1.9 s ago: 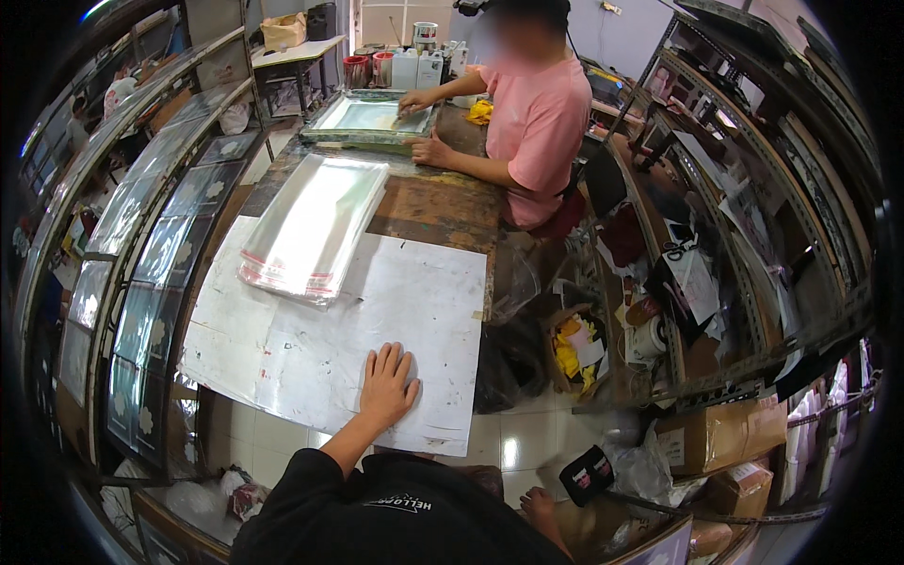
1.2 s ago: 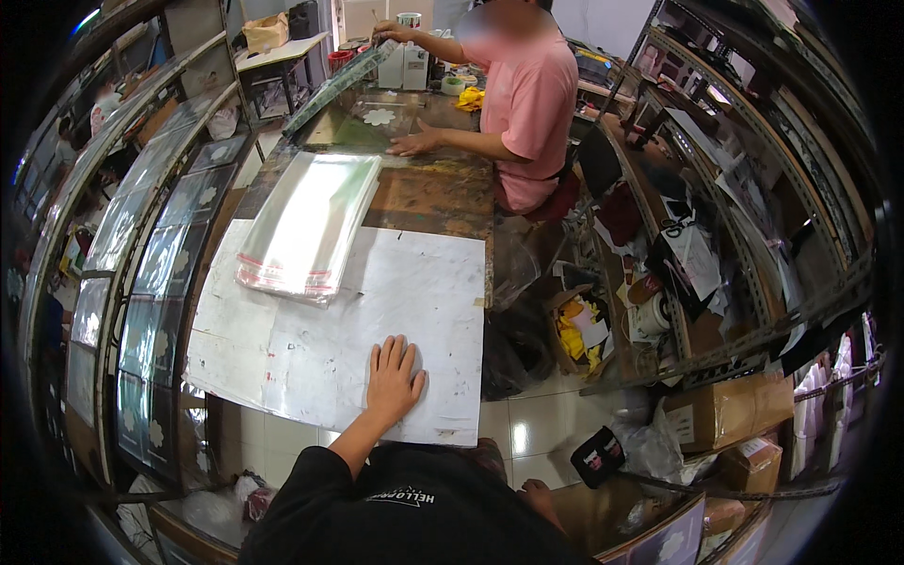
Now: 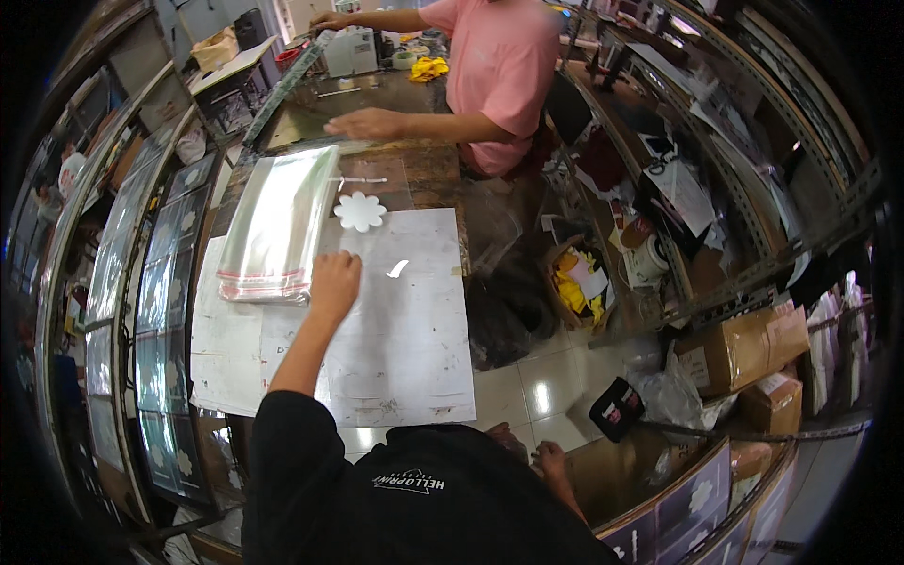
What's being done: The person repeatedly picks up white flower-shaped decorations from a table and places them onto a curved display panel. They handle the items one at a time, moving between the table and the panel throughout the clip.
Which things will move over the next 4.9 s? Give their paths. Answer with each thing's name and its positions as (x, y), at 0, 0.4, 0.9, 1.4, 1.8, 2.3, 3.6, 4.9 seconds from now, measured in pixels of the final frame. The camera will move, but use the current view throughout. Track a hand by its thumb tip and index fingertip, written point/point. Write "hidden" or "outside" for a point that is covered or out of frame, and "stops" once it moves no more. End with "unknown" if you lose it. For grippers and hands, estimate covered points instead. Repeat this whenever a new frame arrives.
clear plastic bag with white flower print: (360, 212) (507, 299) (621, 401) (681, 437) (705, 487) (695, 497) stops
left hand: (355, 271)/(357, 266) (500, 378)/(515, 359) (540, 434)/(555, 412) (459, 355)/(460, 340) (457, 359)/(449, 347) (456, 354)/(446, 345) (463, 359)/(454, 351) (368, 361)/(362, 336)
right hand: (540, 443)/(540, 441) (538, 411)/(539, 380) (591, 444)/(597, 430) (683, 490)/(696, 477) (662, 537)/(666, 541) (649, 537)/(650, 545) (658, 518)/(665, 518) (490, 462)/(494, 459)

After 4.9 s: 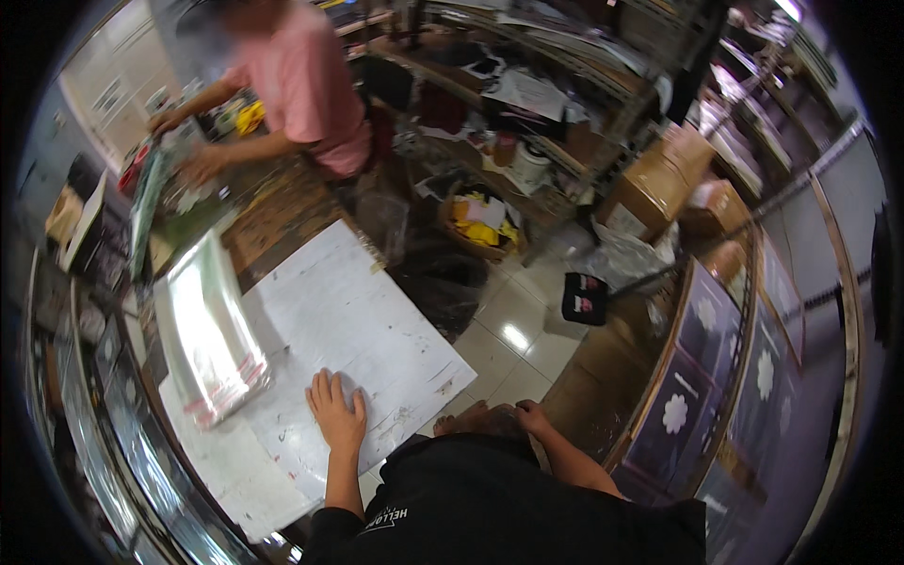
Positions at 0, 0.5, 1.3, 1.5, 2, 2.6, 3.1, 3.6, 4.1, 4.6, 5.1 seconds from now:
clear plastic bag with white flower print: hidden (160, 206) (214, 266) (217, 260) (288, 286) (557, 341) (629, 374) (690, 418) (706, 461) (707, 464) (709, 449)
left hand: (358, 394)/(338, 376) (365, 391)/(344, 373) (259, 342)/(242, 315) (266, 313)/(250, 288) (351, 324)/(350, 316) (570, 378)/(577, 341) (506, 433)/(509, 417) (433, 479)/(430, 473) (431, 475)/(427, 473) (431, 478)/(425, 474) (444, 483)/(441, 476)
right hand: (518, 410)/(519, 407) (518, 427)/(521, 424) (523, 415)/(523, 412) (523, 423)/(522, 420) (528, 429)/(527, 426) (551, 408)/(552, 396) (651, 397)/(661, 370) (686, 485)/(702, 482) (678, 522)/(689, 525) (684, 520)/(694, 524) (691, 495)/(700, 497)

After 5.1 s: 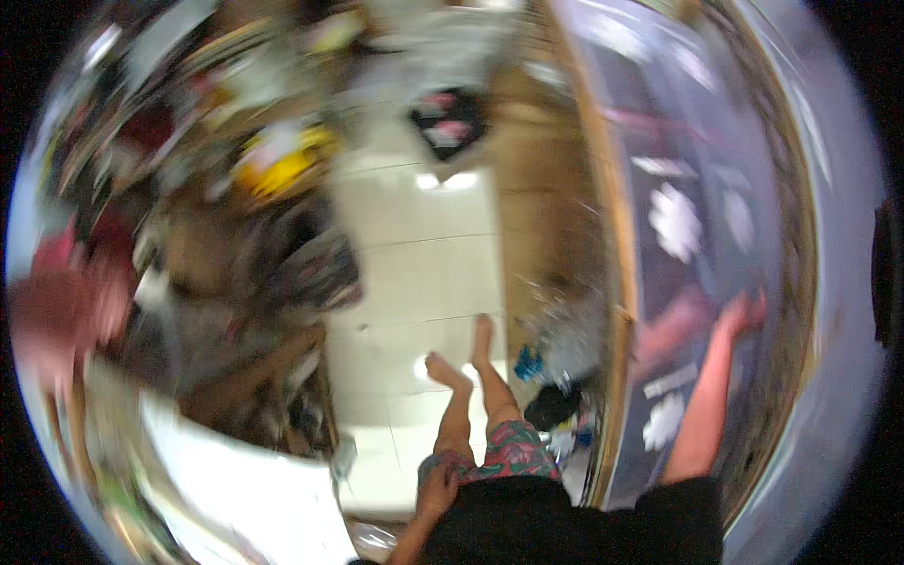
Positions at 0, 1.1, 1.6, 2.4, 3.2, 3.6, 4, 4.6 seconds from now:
clear plastic bag with white flower print: hidden hidden hidden (135, 557) (184, 525) (247, 546) outside (550, 396)
left hand: (457, 472)/(451, 461) (315, 529)/(290, 529) (304, 525)/(279, 525) (306, 524)/(281, 520) (223, 532)/(220, 529) (318, 535)/(305, 529) (496, 548)/(484, 523) (329, 508)/(307, 495)
right hand: (747, 295)/(759, 292) (540, 331)/(537, 322) (517, 401)/(515, 393) (526, 428)/(526, 418) (506, 420)/(508, 410) outside/(373, 544) (494, 510)/(498, 484) (629, 330)/(624, 300)

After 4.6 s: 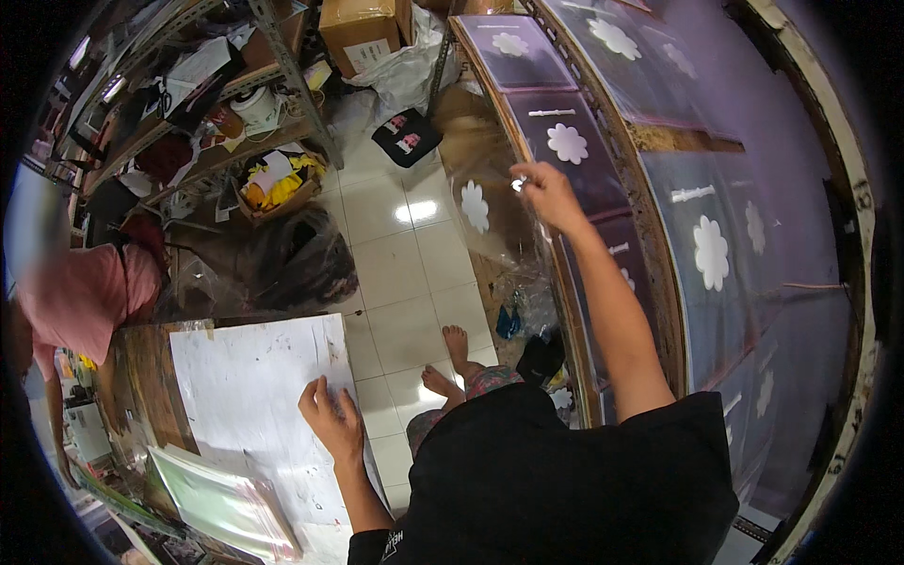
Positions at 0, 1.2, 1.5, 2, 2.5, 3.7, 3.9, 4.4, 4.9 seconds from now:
clear plastic bag with white flower print: (475, 208) (568, 147) stops
clear plastic bag with white flower print: hidden hidden hidden hidden hidden outside outside (186, 527) (292, 512)
right hand: (529, 189)/(517, 171) (613, 207)/(620, 200) (614, 207)/(620, 198) (595, 207)/(600, 197) (456, 332)/(451, 327) (465, 397)/(463, 388) (476, 379)/(476, 370) (480, 387)/(478, 382) (412, 467)/(384, 443)

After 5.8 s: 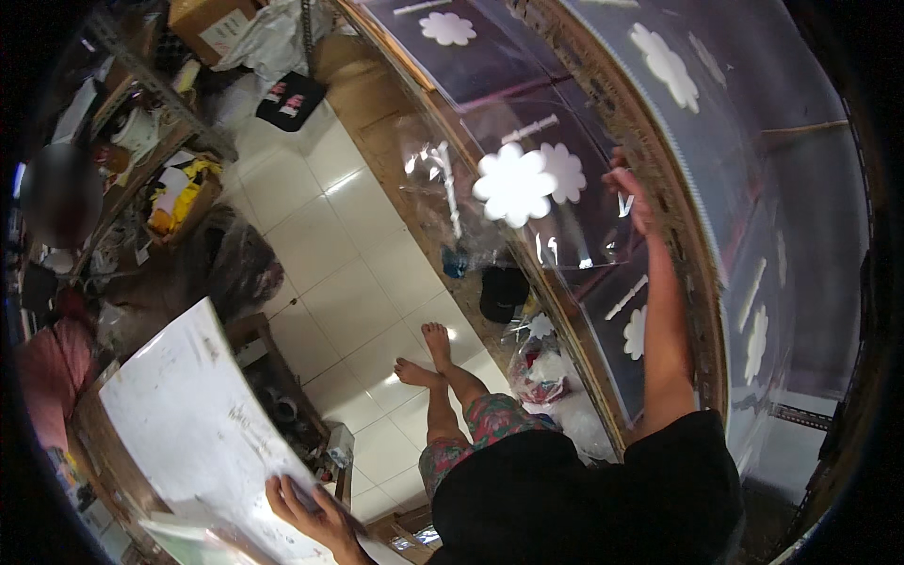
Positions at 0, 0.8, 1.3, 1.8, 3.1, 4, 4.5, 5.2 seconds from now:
clear plastic bag with white flower print: (514, 184) (635, 135) (633, 134) (622, 128) hidden hidden hidden hidden
left hand: (309, 489)/(280, 479) (311, 482)/(272, 480) (309, 486)/(272, 483) (310, 480)/(275, 476) (316, 518)/(304, 508) outside (227, 552)/(219, 550) (446, 494)/(457, 476)
right hand: (616, 176)/(615, 159) (680, 197)/(684, 189) (682, 193)/(685, 187) (637, 191)/(639, 183) (458, 354)/(458, 346) (464, 368)/(464, 362) (461, 378)/(457, 371) (445, 474)/(424, 455)

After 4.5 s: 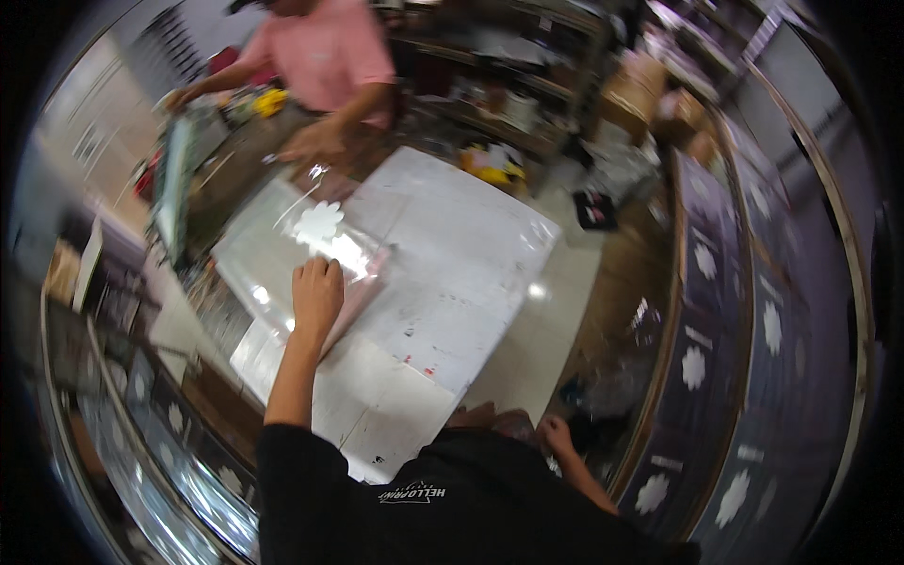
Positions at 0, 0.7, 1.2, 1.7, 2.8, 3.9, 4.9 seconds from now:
clear plastic bag with white flower print: (318, 223) (582, 360) (624, 352) (678, 359) (679, 370) (690, 362) (690, 362)
left hand: (335, 276)/(335, 268) (544, 413)/(565, 408) (549, 415)/(569, 383) (458, 356)/(461, 333) (455, 355)/(458, 333) (466, 359)/(466, 339) (385, 388)/(377, 372)
right hand: (539, 421)/(537, 418) (572, 394)/(566, 381) (659, 370)/(668, 346) (690, 416)/(697, 411) (673, 435)/(676, 434) (676, 416)/(685, 416) (517, 444)/(520, 439)

